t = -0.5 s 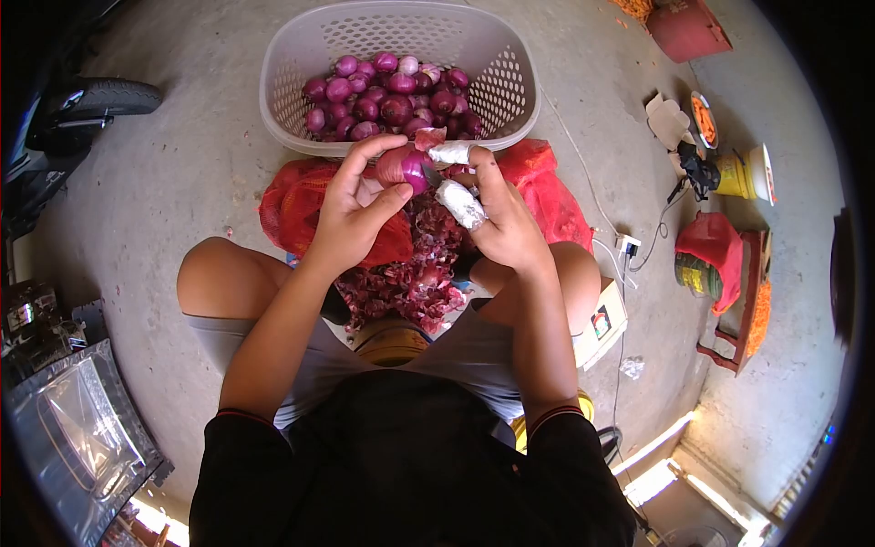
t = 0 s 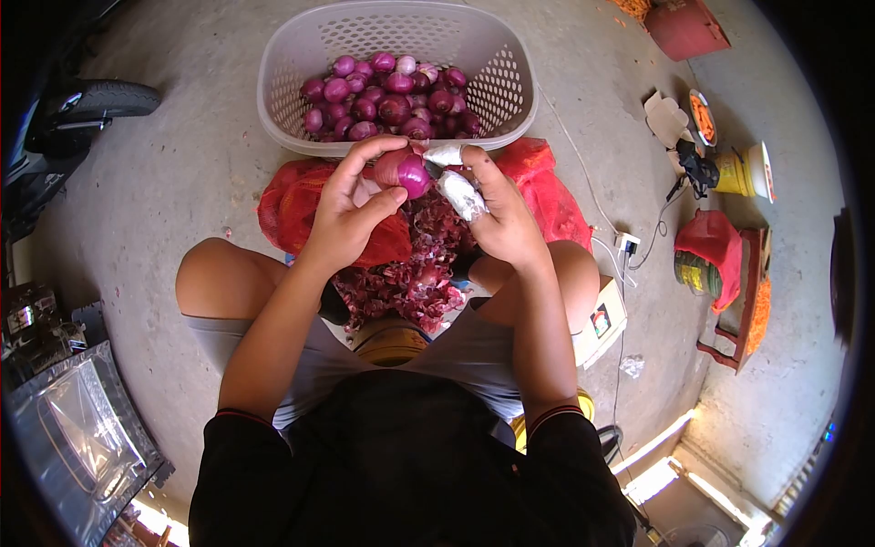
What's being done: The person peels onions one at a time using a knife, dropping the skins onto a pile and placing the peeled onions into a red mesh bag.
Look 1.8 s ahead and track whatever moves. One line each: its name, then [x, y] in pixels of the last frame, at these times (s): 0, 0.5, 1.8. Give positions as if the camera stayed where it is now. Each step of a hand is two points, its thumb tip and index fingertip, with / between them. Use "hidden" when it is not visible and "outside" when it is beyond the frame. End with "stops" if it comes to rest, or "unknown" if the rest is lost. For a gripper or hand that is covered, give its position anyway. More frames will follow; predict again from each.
left hand: [402, 192]/[403, 139] [393, 187]/[395, 137] [378, 187]/[387, 134]
right hand: [456, 200]/[444, 152] [438, 201]/[438, 154] [447, 188]/[441, 152]

